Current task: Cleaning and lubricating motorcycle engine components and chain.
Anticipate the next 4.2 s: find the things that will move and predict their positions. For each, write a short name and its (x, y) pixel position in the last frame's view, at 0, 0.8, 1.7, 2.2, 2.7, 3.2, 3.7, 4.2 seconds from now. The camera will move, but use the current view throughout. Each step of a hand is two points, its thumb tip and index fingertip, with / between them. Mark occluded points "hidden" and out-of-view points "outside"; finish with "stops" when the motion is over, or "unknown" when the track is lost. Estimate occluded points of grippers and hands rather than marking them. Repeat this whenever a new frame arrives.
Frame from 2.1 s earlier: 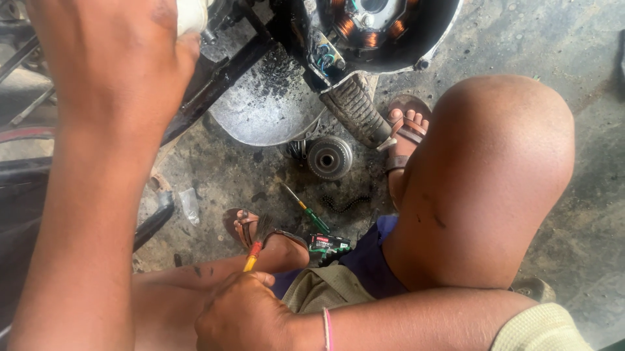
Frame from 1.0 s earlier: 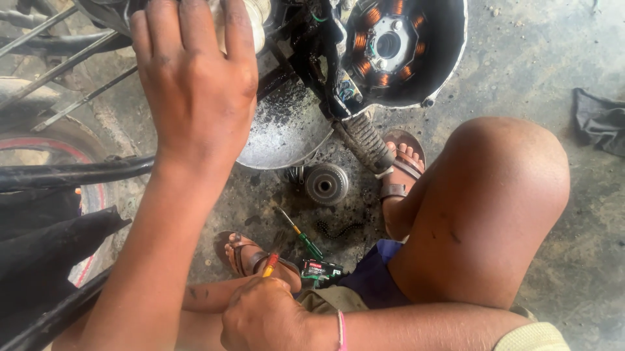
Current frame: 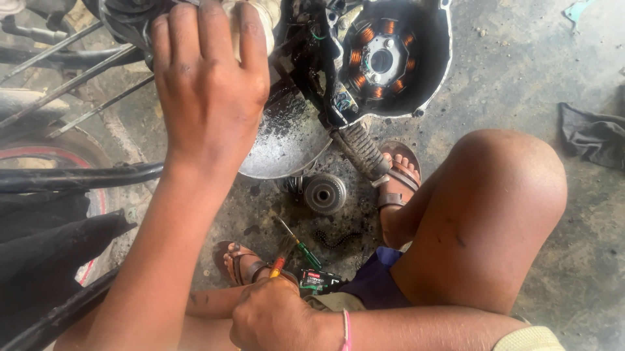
off-white plastic squeeze bottle: (254, 21) (251, 4) (210, 233) (207, 247) (205, 257) stops
paintbrush with yellow and red handle: (279, 263) (278, 264) (267, 311) (276, 262) (267, 254) (543, 28) (569, 56) (405, 49)
metal engine cover with copper stator coils: (389, 59) (389, 59) (389, 59) (389, 59) (389, 59) (362, 61) (362, 75) (266, 157)
left hand: (227, 36)/(230, 6) (230, 31)/(230, 1) (215, 242)/(200, 218) (234, 238)/(217, 240) (254, 249)/(235, 261) (399, 133)/(365, 111) (381, 135)/(382, 134) (207, 224)/(214, 219)
right hand: (271, 327)/(278, 312) (265, 323)/(273, 313) (281, 305)/(288, 302) (286, 262)/(276, 257) (288, 247)/(279, 242) (616, 92)/(597, 92) outside (430, 70)/(420, 66)

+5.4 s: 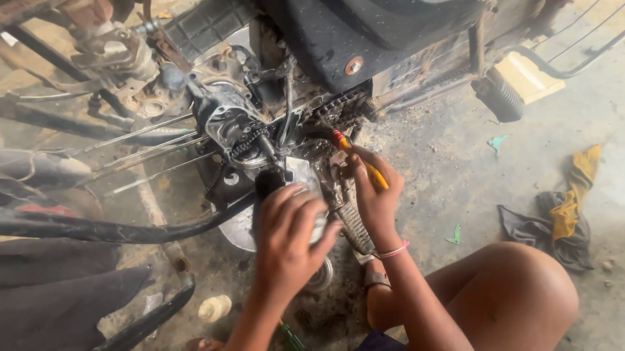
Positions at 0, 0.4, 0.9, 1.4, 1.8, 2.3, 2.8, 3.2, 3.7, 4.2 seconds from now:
paintbrush with yellow and red handle: (350, 151) (322, 155) (383, 139) (342, 153) (336, 144) (333, 155) (372, 139) (354, 138) (340, 276) hidden
metal engine cover with copper stator coils: (291, 195) (282, 198) (285, 203) (288, 201) (287, 202) (286, 201) (288, 200) (286, 197) (307, 181) (307, 167)
left hand: (339, 223)/(321, 204) (290, 226)/(282, 212) (291, 230)/(282, 216) (294, 227)/(285, 213) (297, 230)/(286, 214) (297, 230)/(288, 214) (300, 229)/(293, 213) (297, 229)/(289, 212) (300, 231)/(286, 209) (317, 203)/(292, 182)
right hand: (356, 160)/(355, 147) (336, 168)/(332, 153) (369, 158)/(366, 147) (353, 161)/(349, 153) (349, 158)/(343, 152) (332, 176)/(332, 163) (368, 158)/(361, 149) (356, 154)/(356, 141) (341, 289)/(333, 278) (305, 321)/(298, 313)

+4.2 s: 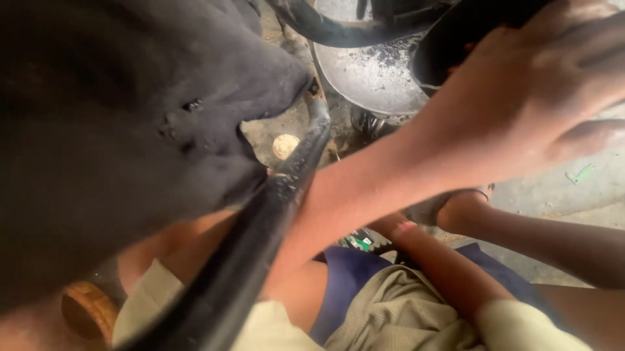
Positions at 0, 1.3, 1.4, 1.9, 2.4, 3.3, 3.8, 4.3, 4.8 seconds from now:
off-white plastic squeeze bottle: (285, 146) outside outside outside outside outside outside outside outside
metal engine cover with copper stator coils: (478, 44) outside outside outside outside stops
left hand: (624, 127)/outside outside outside outside outside outside outside outside outside
right hand: (350, 214)/(344, 203) outside outside outside outside outside outside outside outside

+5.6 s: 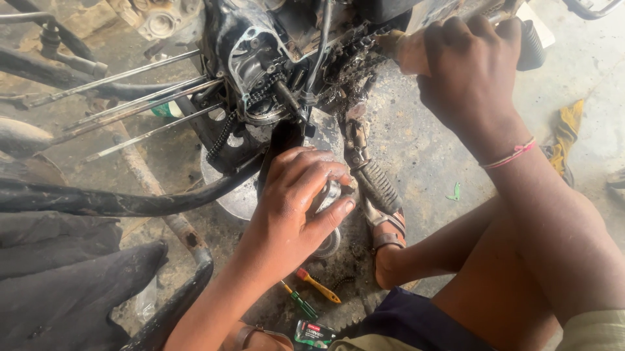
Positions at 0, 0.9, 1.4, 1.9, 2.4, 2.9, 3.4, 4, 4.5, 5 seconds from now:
off-white plastic squeeze bottle: (414, 53) (403, 57) (401, 60) (412, 197) (303, 268) (249, 304) stops
paintbrush with yellow and red handle: (317, 285) (317, 285) (317, 285) (317, 285) (317, 285) (317, 285) (317, 285) (317, 285) (317, 285) (346, 227)
metal engine cover with copper stator coils: (311, 146) (311, 147) (313, 148) (290, 155) (253, 176) (266, 143) (304, 140) (330, 138) (261, 167) (247, 176)
green-handled screwdriver: (296, 295) (296, 295) (296, 295) (296, 295) (316, 269) (330, 249) (341, 234) (425, 188) (338, 263) (317, 280)
left hand: (350, 204)/(341, 184) (350, 204)/(340, 184) (351, 205)/(341, 185) (354, 199)/(341, 172) (337, 173)/(345, 149) (359, 162)/(350, 144) (348, 168)/(353, 160) (348, 163)/(357, 168) (338, 170)/(341, 150) (337, 171)/(351, 148)
right hand: (440, 61)/(437, 46) (423, 73)/(427, 50) (412, 78)/(425, 48) (407, 223)/(412, 175) (291, 305)/(281, 276) (293, 311)/(283, 298) (340, 257)/(339, 250) (419, 204)/(416, 183) (359, 277)/(353, 254) (315, 295)/(316, 292)

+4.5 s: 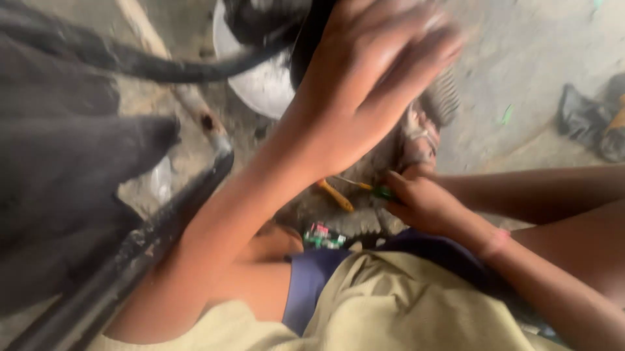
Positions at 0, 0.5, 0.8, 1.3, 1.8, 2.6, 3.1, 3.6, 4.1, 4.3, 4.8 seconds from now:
paintbrush with yellow and red handle: (335, 195) (389, 139) (436, 91) outside outside outside outside outside outside outside outside
metal engine cover with copper stator coils: (327, 34) (293, 57) (324, 20) (397, 6) outside (429, 0) outside (439, 14) (434, 22) (435, 27) (434, 22)
green-handled screwdriver: (373, 188) (349, 203) (333, 211) (307, 227) (307, 227) (307, 227) (307, 227) (307, 227) (307, 227) hidden hidden
left hand: (453, 49)/(453, 22) (441, 55)/(462, 25) (457, 63)/(452, 37) (449, 55)/(443, 61) (450, 44)/(442, 60) (459, 52)/(448, 67) (461, 58)/(453, 69) (460, 63)/(450, 76) (461, 72)/(448, 85) stops
right hand: (386, 206)/(384, 182) (325, 217)/(326, 215) (336, 213)/(334, 210) (552, 26)/(545, 32) (488, 9)/outside (508, 1)/outside (477, 10)/outside (479, 19)/(475, 2) (478, 13)/outside (498, 13)/outside (467, 22)/(465, 9)

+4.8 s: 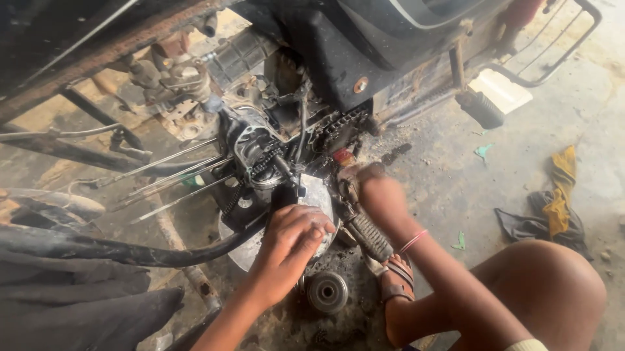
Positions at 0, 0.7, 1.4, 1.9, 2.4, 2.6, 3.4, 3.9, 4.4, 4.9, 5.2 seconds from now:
paintbrush with yellow and red handle: (347, 160) (343, 160) (347, 154) (327, 158) (323, 166) (371, 139) (333, 159) (350, 152) (349, 163) (342, 169) (345, 171)
left hand: (321, 228)/(327, 231) (321, 231)/(328, 234) (323, 233)/(330, 238) (323, 234)/(330, 237) (324, 234)/(330, 236) (323, 233)/(330, 237) (323, 236)/(329, 237) (324, 237)/(329, 239) (326, 238)/(331, 240) (329, 243)/(331, 241) (324, 237)/(328, 237)
right hand: (364, 176)/(363, 168) (366, 179)/(359, 168) (360, 177)/(359, 164) (349, 182)/(346, 159) (350, 185)/(348, 170) (371, 169)/(371, 159) (352, 173)/(342, 167) (363, 167)/(358, 161) (363, 180)/(361, 179) (354, 186)/(355, 187) (360, 188)/(358, 182)

